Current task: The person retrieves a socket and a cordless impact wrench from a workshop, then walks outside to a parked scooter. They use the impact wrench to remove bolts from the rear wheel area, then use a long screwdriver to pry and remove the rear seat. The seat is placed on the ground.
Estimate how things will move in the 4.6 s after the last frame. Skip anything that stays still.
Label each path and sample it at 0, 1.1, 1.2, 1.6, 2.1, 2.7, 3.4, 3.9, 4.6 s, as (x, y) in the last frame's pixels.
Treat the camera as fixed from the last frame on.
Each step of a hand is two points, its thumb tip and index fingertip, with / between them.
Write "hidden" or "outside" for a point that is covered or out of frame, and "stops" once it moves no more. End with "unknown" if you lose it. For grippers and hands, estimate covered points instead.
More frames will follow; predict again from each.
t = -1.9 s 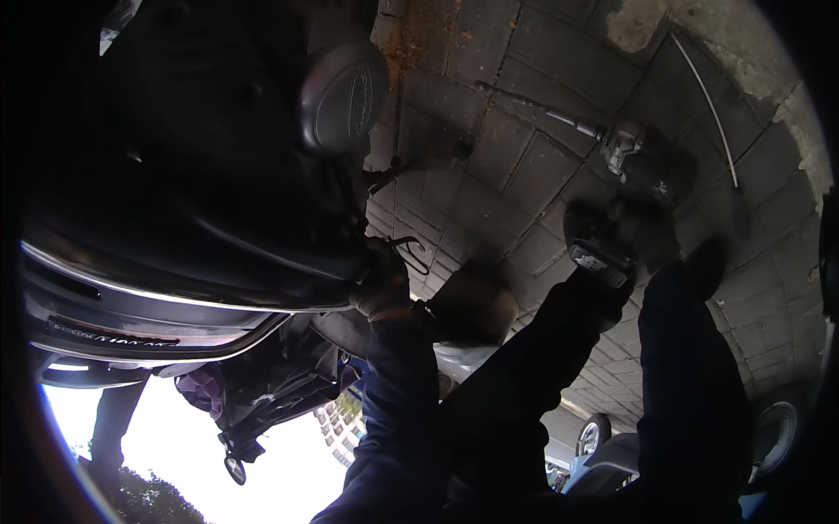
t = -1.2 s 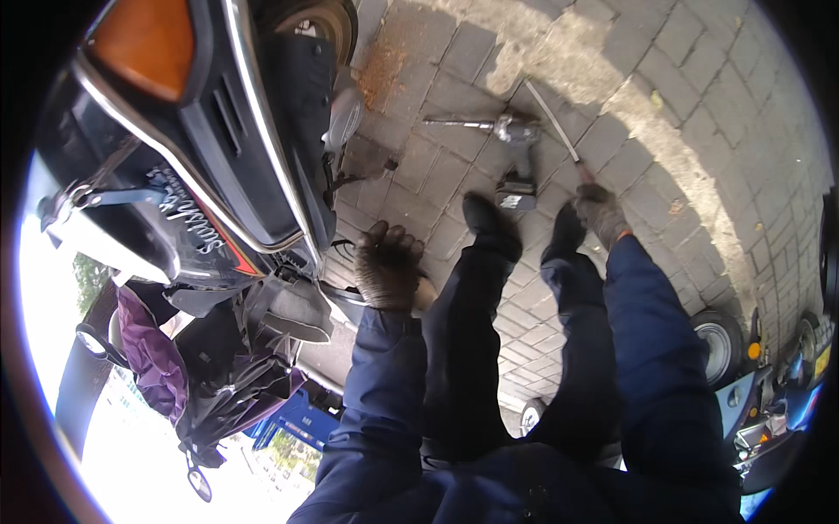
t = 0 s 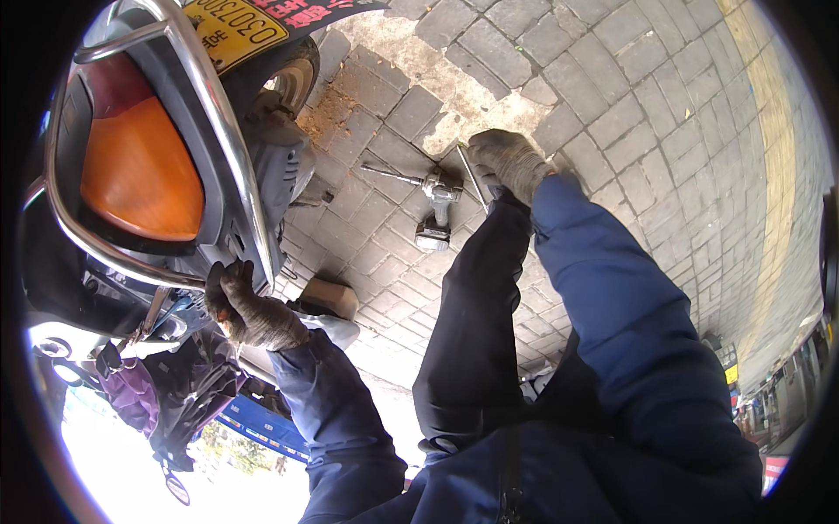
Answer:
left hand: (226, 275)/(222, 273) (260, 230)/(239, 240) (241, 247)/(231, 252) (226, 268)/(226, 270) (229, 280)/(222, 272) (217, 263)/(224, 271) (260, 248)/(251, 255) (279, 225)/(275, 183) (298, 194)/(285, 154)
right hand: (465, 163)/(458, 146) (269, 143)/(257, 134) (266, 148)/(256, 132) (261, 146)/(253, 115) (232, 150)/(219, 143) (221, 141)/(211, 137) (233, 132)/(215, 129) (237, 94)/(228, 91) (236, 72)/(232, 80)

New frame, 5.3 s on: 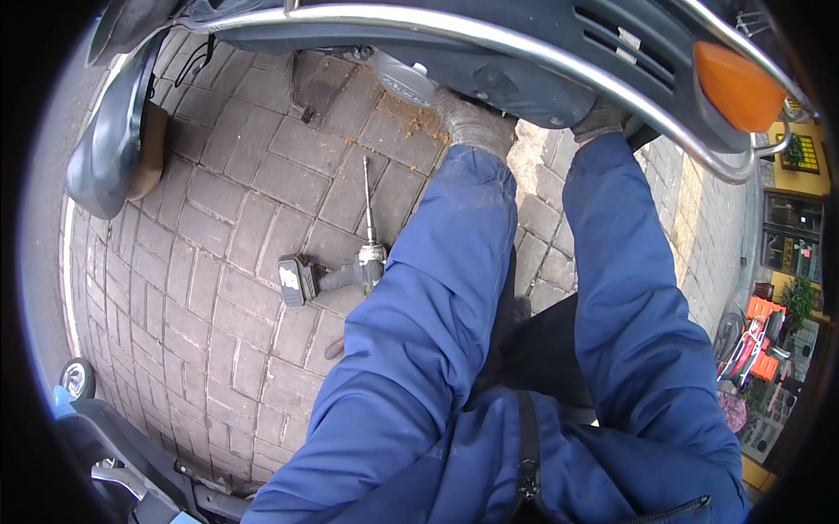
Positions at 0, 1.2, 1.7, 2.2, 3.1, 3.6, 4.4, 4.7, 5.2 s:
left hand: (442, 78)/(475, 57) (461, 87)/(488, 73) (455, 82)/(485, 65) (495, 96)/(486, 70) (495, 93)/(495, 69) (449, 88)/(484, 86) (266, 31)/(310, 21) (262, 21)/(299, 24) (330, 15)/(364, 31)

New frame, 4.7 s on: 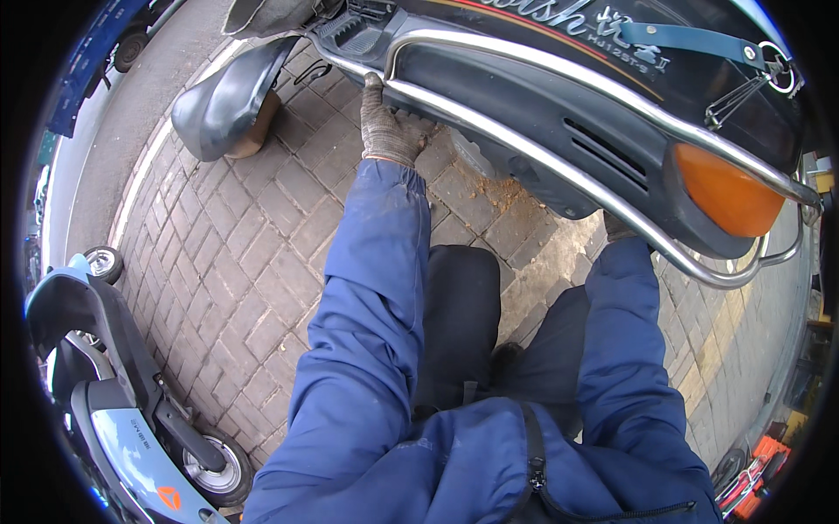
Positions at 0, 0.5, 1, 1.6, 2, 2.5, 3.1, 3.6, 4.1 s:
long screwdriver with red handle: (406, 329) (406, 329) (406, 329) (406, 329) (406, 329) (395, 334) (427, 268) (559, 248) (565, 267)
left hand: (371, 75)/(400, 82) (413, 92)/(443, 104) (533, 214)/(528, 211) (333, 204)/(331, 198) (302, 221)/(309, 216) (364, 353)/(360, 344) (370, 302)/(371, 298) (542, 277)/(546, 270) (517, 143)/(516, 139)
right hand: (655, 174)/(638, 155) (649, 177)/(634, 157) (648, 163)/(633, 143) (644, 165)/(632, 145) (639, 164)/(636, 144) (623, 163)/(640, 143) (581, 225)/(567, 207) (512, 311)/(502, 311) (535, 289)/(534, 268)

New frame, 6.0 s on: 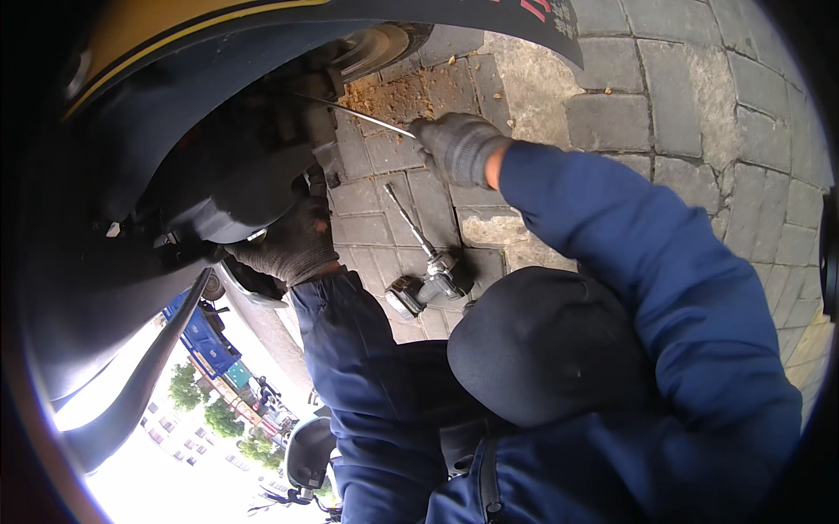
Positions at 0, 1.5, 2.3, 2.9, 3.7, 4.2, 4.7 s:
long screwdriver with red handle: (391, 127) (392, 117) (384, 108) (409, 112) (384, 104) (411, 144) (395, 126)
left hand: (221, 235)/(242, 176) (225, 230)/(242, 176) (226, 220)/(249, 167) (224, 230)/(247, 172) (238, 222)/(263, 168) (242, 202)/(254, 162) (256, 191)/(260, 165)
right hand: (438, 149)/(431, 133) (428, 145)/(431, 131) (430, 129)/(441, 124) (464, 140)/(473, 130) (412, 134)/(418, 122) (461, 174)/(457, 153) (436, 142)/(430, 127)

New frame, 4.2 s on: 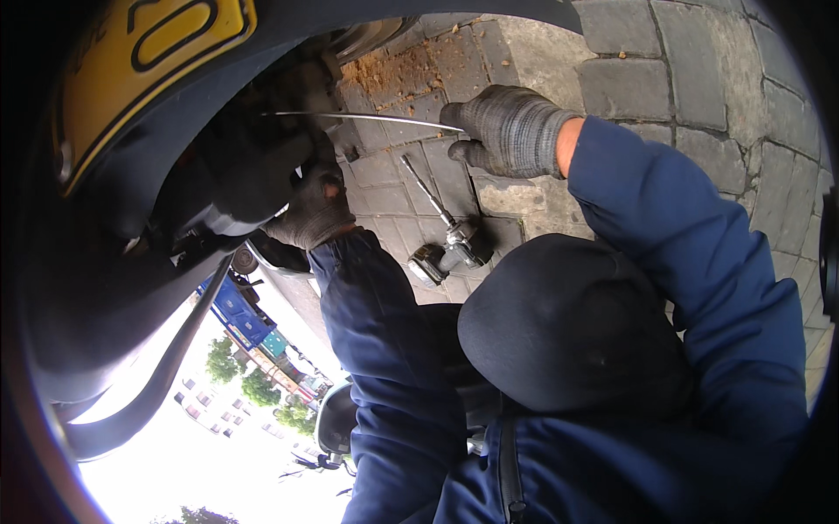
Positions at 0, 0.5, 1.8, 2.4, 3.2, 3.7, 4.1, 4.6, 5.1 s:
long screwdriver with red handle: (409, 122) (390, 106) (378, 108) (398, 127) (544, 88) (468, 91) (381, 50) (398, 78) (405, 92)
left hand: (252, 192)/(260, 153) (265, 180)/(268, 154) (259, 197)/(262, 144) (263, 202)/(256, 150) (266, 207)/(259, 148) (259, 211)/(251, 154) (263, 205)/(257, 151) (271, 198)/(269, 152) (324, 108)/(290, 100)
right hand: (461, 149)/(458, 127) (432, 119)/(427, 103) (420, 151)/(434, 137) (422, 158)/(430, 135) (566, 139)/(579, 131) (510, 152)/(532, 134) (428, 80)/(442, 65) (428, 105)/(440, 84) (435, 122)/(446, 100)

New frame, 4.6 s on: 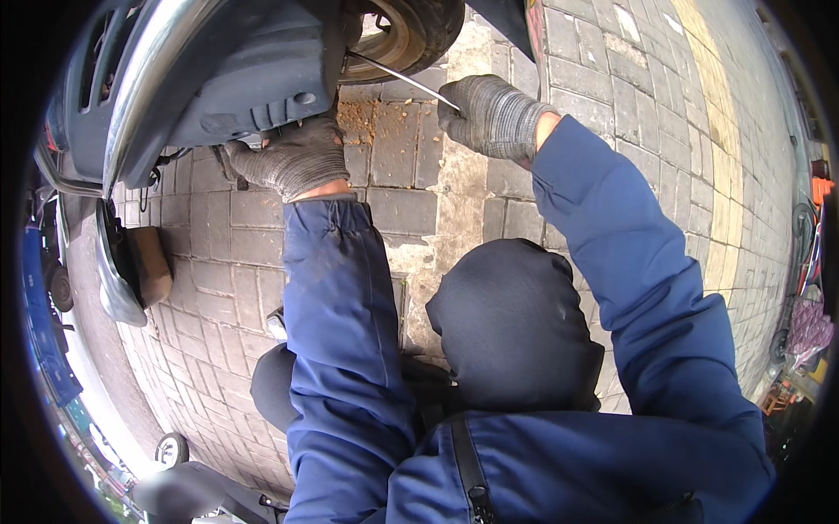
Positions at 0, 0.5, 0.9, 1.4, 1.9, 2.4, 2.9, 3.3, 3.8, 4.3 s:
long screwdriver with red handle: (433, 93) (430, 105) (406, 128) (408, 122) (389, 135) (411, 126) (408, 116) (410, 113) (390, 91) (412, 130)
left hand: (229, 133)/(249, 93) (336, 86)/(305, 62) (334, 85)/(300, 65) (340, 87)/(311, 60) (249, 101)/(272, 72) (239, 108)/(257, 87) (231, 105)/(259, 79) (225, 118)/(239, 104) (230, 115)/(252, 93) (230, 109)/(248, 90)
right hand: (448, 119)/(453, 113) (445, 133)/(450, 125) (416, 163)/(426, 155) (428, 158)/(431, 153) (406, 170)/(409, 165) (440, 168)/(422, 137) (434, 152)/(416, 131) (439, 145)/(425, 135) (424, 126)/(415, 111) (449, 159)/(436, 146)

